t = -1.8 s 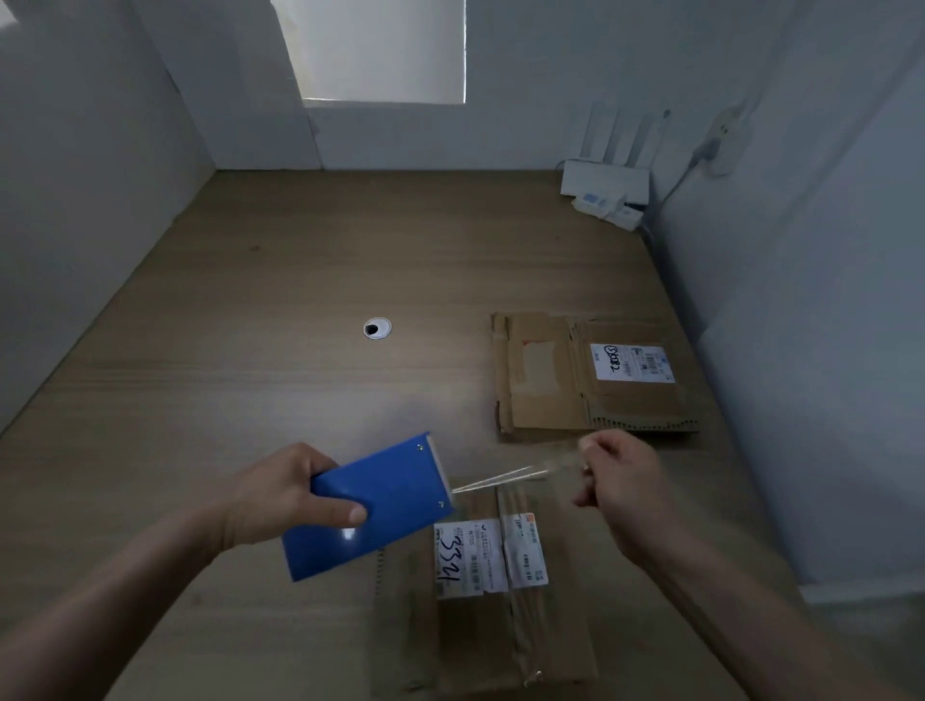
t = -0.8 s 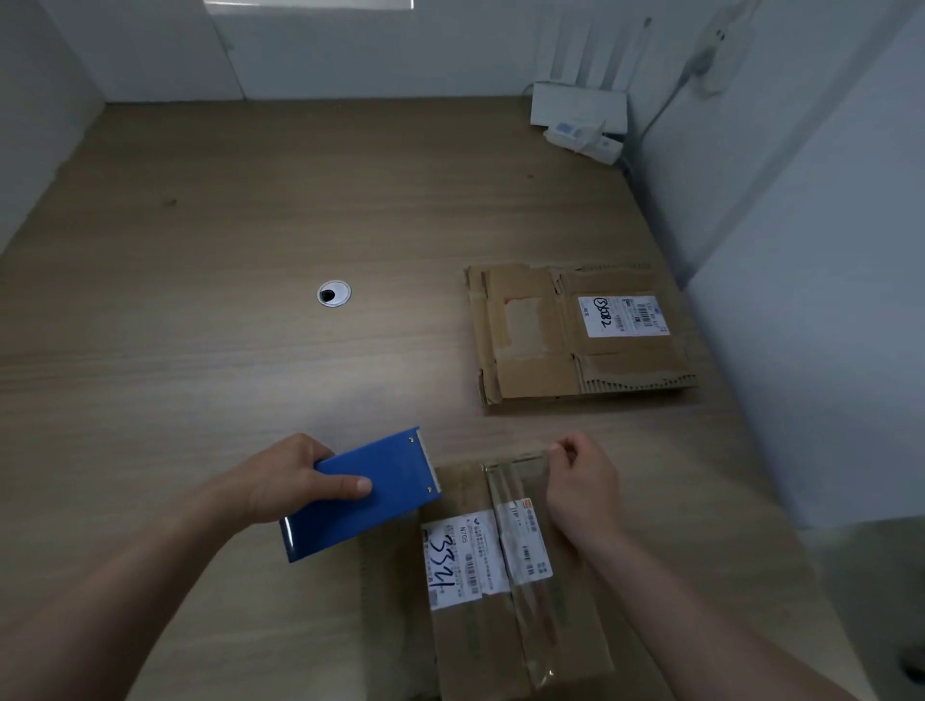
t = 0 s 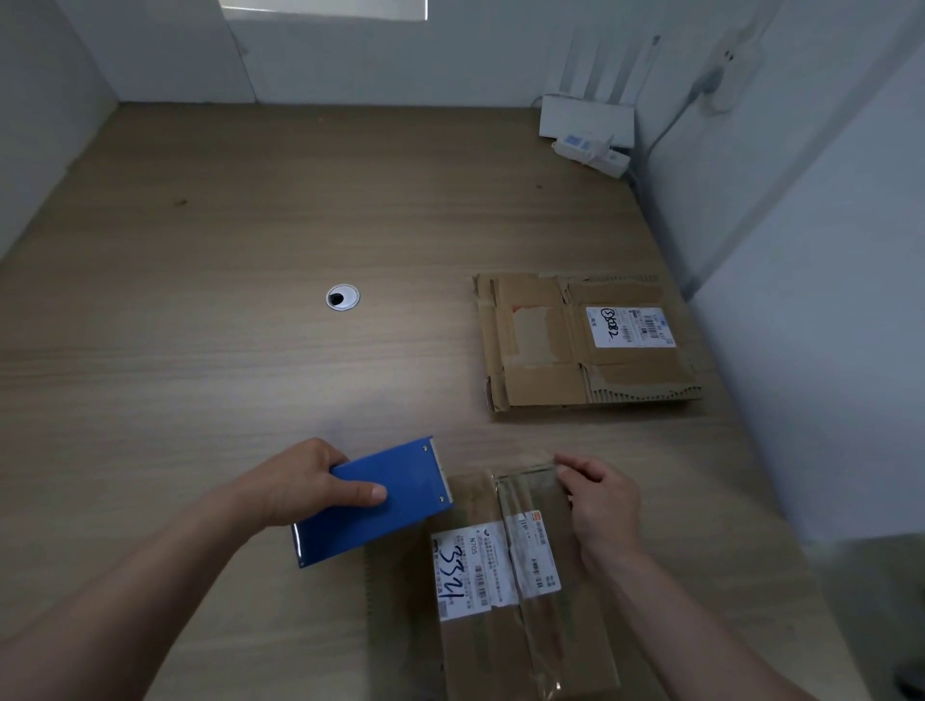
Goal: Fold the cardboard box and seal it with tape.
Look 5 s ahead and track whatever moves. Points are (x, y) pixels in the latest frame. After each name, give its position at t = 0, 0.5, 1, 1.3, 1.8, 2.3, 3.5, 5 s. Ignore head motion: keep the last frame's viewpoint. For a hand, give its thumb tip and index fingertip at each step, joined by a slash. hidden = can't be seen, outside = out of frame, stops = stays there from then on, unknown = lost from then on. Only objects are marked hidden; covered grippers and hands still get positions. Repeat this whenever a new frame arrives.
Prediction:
blue tape dispenser: (371, 502) (374, 500) (377, 502) (365, 510) (333, 520) (369, 512) (298, 521) (309, 514)
cardboard box with two white labels: (520, 581) (520, 582) (509, 586) (516, 592) (513, 590) (508, 585) (502, 570) (479, 566)
left hand: (390, 485)/(360, 499) (392, 483)/(362, 499) (393, 487)/(362, 501) (383, 503)/(347, 517) (358, 501)/(319, 521) (397, 492)/(347, 490) (320, 498)/(263, 525) (332, 493)/(275, 520)
right hand: (558, 469)/(552, 454) (546, 468)/(552, 463) (507, 468)/(528, 435) (502, 472)/(526, 439) (504, 473)/(527, 443) (507, 469)/(525, 441) (446, 486)/(454, 414) (455, 606)/(463, 485)

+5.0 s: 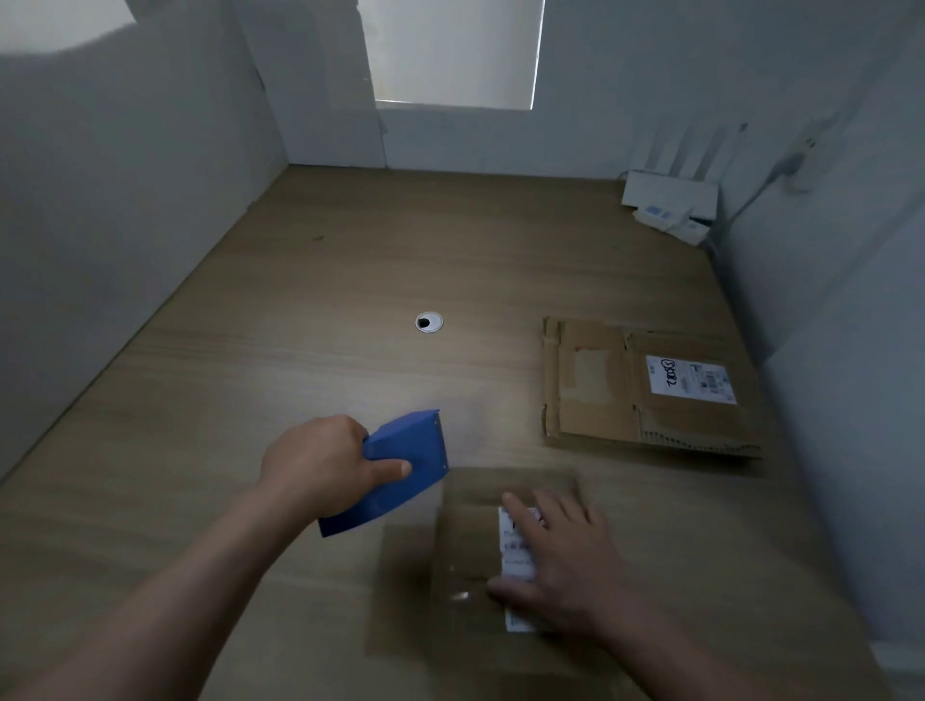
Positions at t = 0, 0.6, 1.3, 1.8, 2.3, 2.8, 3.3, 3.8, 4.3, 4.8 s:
blue tape dispenser: (383, 471) (398, 510) (417, 500) (441, 483) (425, 503) (446, 515) (452, 513) (396, 537) (390, 549) (359, 559)
cardboard box with two white labels: (513, 571) (573, 586) (572, 603) (572, 603) (572, 603) (572, 603) (571, 589) (572, 592) (571, 597) (567, 598)
left hand: (403, 459)/(358, 470) (419, 496)/(376, 512) (410, 515)/(403, 500) (438, 493)/(423, 484) (450, 484)/(409, 509) (466, 492)/(430, 515) (472, 487)/(435, 510) (420, 518)/(384, 539) (403, 531)/(375, 553) (373, 542)/(342, 562)
right hand: (487, 582)/(509, 485) (545, 562)/(551, 499) (505, 506)/(517, 442) (517, 470)/(506, 479) (563, 462)/(563, 469) (567, 467)/(567, 474) (571, 459)/(589, 416) (543, 509)/(545, 457) (536, 513)/(538, 461) (531, 516)/(538, 461)

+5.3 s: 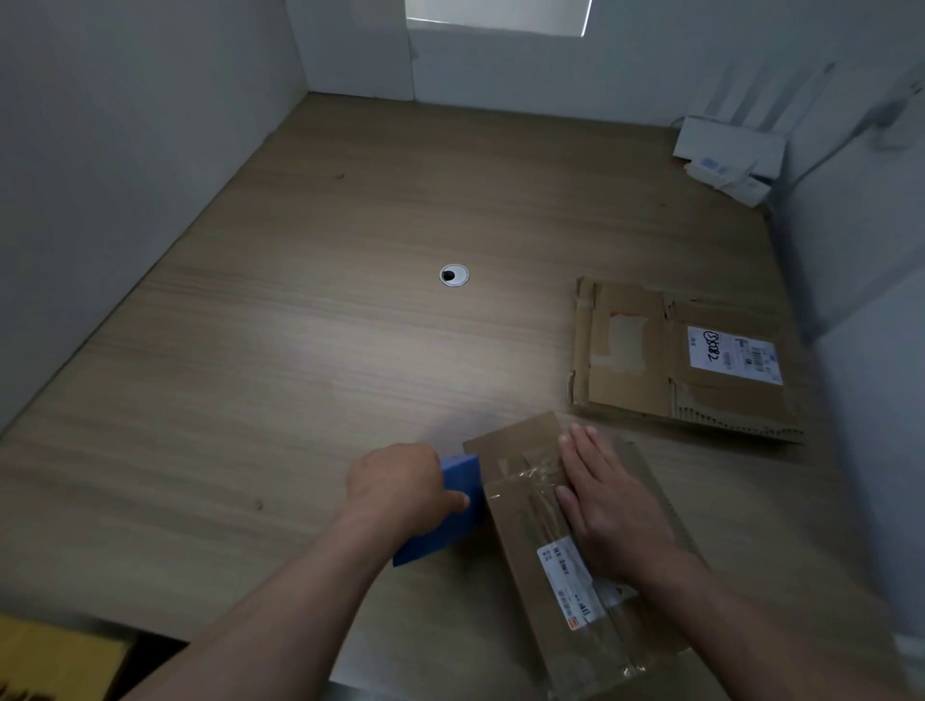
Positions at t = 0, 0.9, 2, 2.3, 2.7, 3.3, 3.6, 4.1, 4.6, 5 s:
blue tape dispenser: (434, 513) (324, 490) (329, 503) stops
cardboard box with two white labels: (585, 564) (562, 566) (551, 577) (550, 570) (545, 587) (581, 621) (591, 611) (602, 593) (595, 581) (589, 582)
left hand: (466, 489)/(426, 477) (338, 533)/(302, 497) (532, 446)/(512, 463) (499, 461)/(470, 427) (496, 586)/(471, 517) (556, 580)/(482, 507) (598, 560)/(571, 452) (556, 519)/(529, 487) (525, 474)/(507, 459) (531, 477)/(471, 459)
right hand: (559, 484)/(566, 429) (555, 485)/(575, 438) (575, 445)/(577, 480) (586, 444)/(581, 480) (613, 488)/(598, 529) (628, 575)/(638, 506) (616, 582)/(652, 528) (589, 481)/(593, 419) (598, 447)/(584, 449) (600, 451)/(597, 466)

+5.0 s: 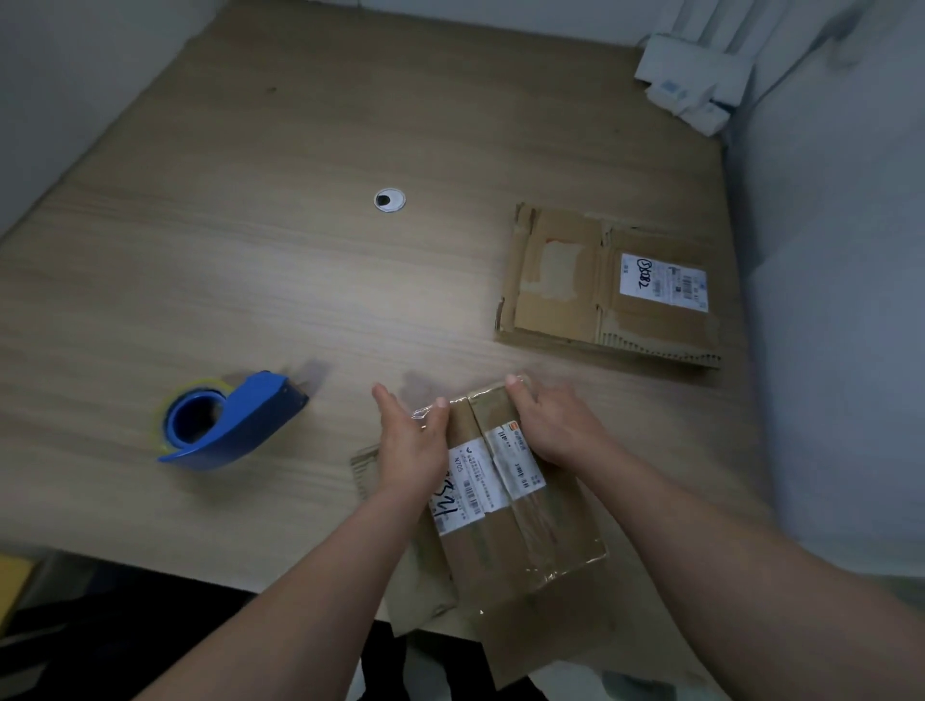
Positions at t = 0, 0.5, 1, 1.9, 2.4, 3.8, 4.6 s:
cardboard box with two white labels: (503, 499) (468, 504) (421, 482) (404, 512) outside hidden hidden
left hand: (440, 396)/(386, 381) (404, 373)/(434, 402) (378, 493)/(390, 460) (303, 578)/(329, 583) outside unknown
right hand: (511, 370)/(517, 389) (561, 364)/(519, 417) (524, 493)/(530, 469) (529, 506)/(508, 525) outside unknown

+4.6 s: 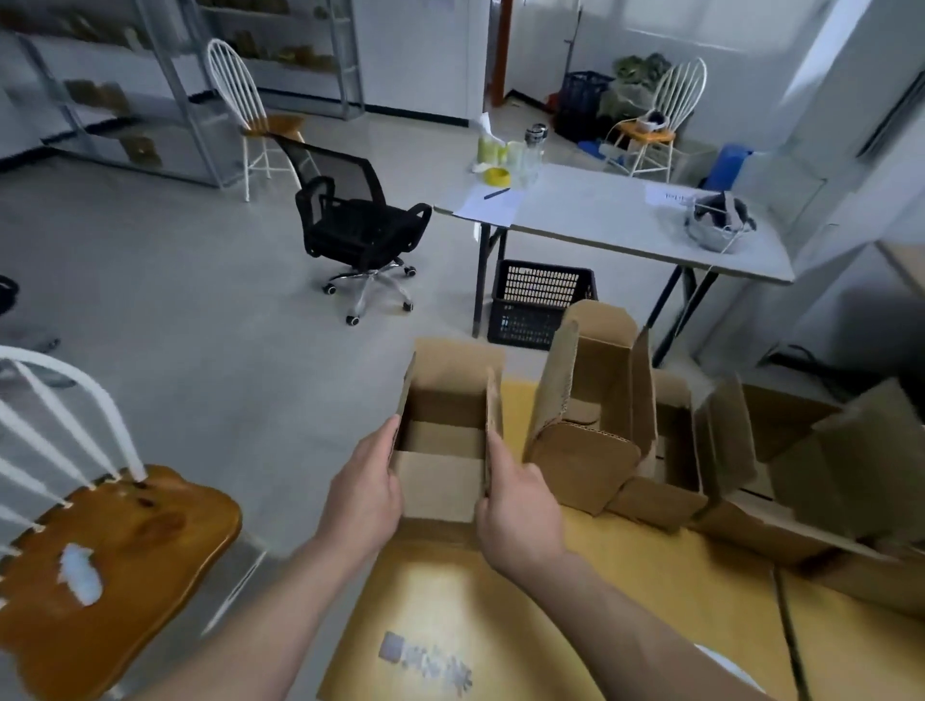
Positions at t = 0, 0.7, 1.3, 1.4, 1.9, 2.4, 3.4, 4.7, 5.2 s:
cardboard box with two white labels: (445, 448) (484, 391) (480, 410) (480, 410) hidden hidden hidden hidden hidden
left hand: (386, 469)/(391, 415) (438, 419)/(443, 369) (526, 496)/(529, 445) (599, 547)/(595, 489) outside unknown
right hand: (490, 493)/(491, 420) (494, 450)/(507, 399) (577, 528)/(568, 489) (650, 585)/(639, 535) outside unknown

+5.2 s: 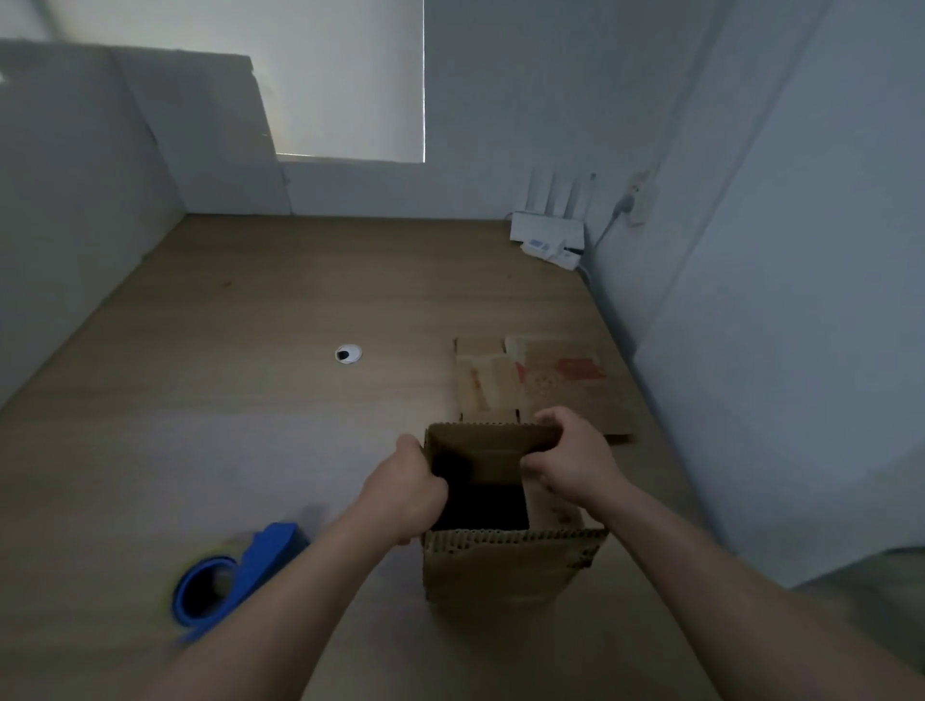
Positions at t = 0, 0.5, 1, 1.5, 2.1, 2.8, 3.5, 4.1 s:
cardboard box with torn flaps and one white label: (506, 513) (522, 537) (517, 537) (503, 542) (489, 564) (482, 556) (451, 544) (441, 549)
left hand: (438, 473)/(424, 461) (486, 534)/(463, 516) (487, 531)/(464, 488) (496, 530)/(461, 488) (472, 546)/(446, 513) (460, 522)/(446, 515) (346, 554)/(318, 524) (256, 594)/(236, 583)
right hand: (523, 461)/(531, 429) (539, 486)/(538, 495) (556, 507)/(543, 492) (532, 484)/(530, 488) (506, 518)/(518, 518) (500, 500)/(501, 487) (476, 568)/(487, 485) (469, 573)/(481, 487)

